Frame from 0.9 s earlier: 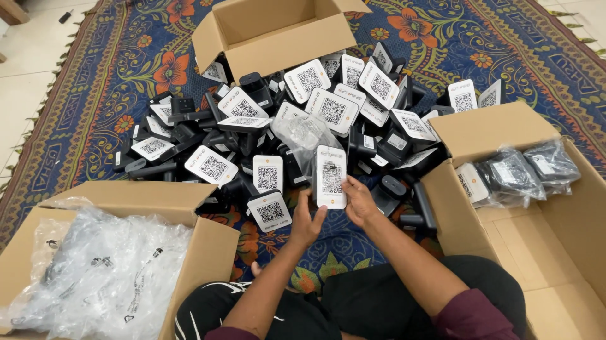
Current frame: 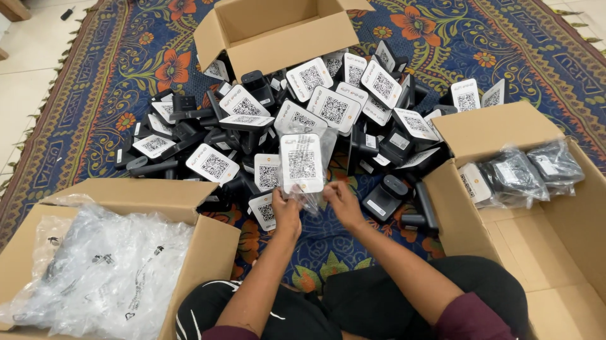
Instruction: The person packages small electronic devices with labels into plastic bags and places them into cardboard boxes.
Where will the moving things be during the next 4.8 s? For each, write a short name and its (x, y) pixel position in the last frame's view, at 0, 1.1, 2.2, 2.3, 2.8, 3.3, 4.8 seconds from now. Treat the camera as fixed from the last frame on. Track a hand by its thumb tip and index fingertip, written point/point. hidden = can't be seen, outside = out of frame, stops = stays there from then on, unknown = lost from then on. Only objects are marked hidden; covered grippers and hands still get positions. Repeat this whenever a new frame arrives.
black device with white QR label: (302, 164) (322, 193) (328, 199) (330, 200) (331, 206) stops
clear plastic bag: (307, 167) (321, 204) (334, 196) (336, 199) (331, 197) (325, 189) (324, 189)
left hand: (297, 189)/(291, 186) (297, 181)/(302, 193) (322, 208)/(310, 181) (330, 215)/(314, 183) (328, 207)/(304, 178) (316, 198)/(299, 185) (316, 193)/(316, 193)
right hand: (327, 189)/(326, 189) (341, 170)/(346, 174) (341, 178)/(335, 174) (341, 178)/(333, 178) (336, 176)/(334, 177) (344, 192)/(346, 180) (335, 197)/(336, 177)

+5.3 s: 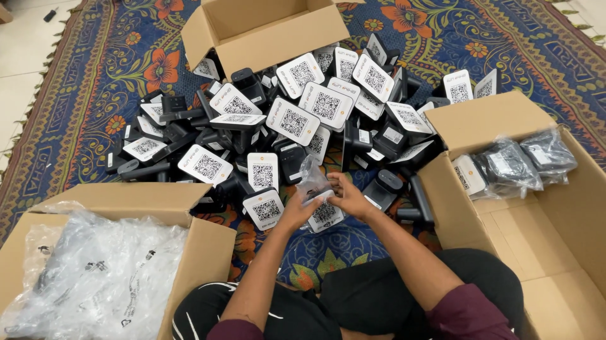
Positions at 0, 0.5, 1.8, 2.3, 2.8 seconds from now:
left hand: (322, 199)/(318, 187) (321, 194)/(309, 186) (315, 189)/(322, 189) (323, 200)/(319, 198) (327, 204)/(324, 206)

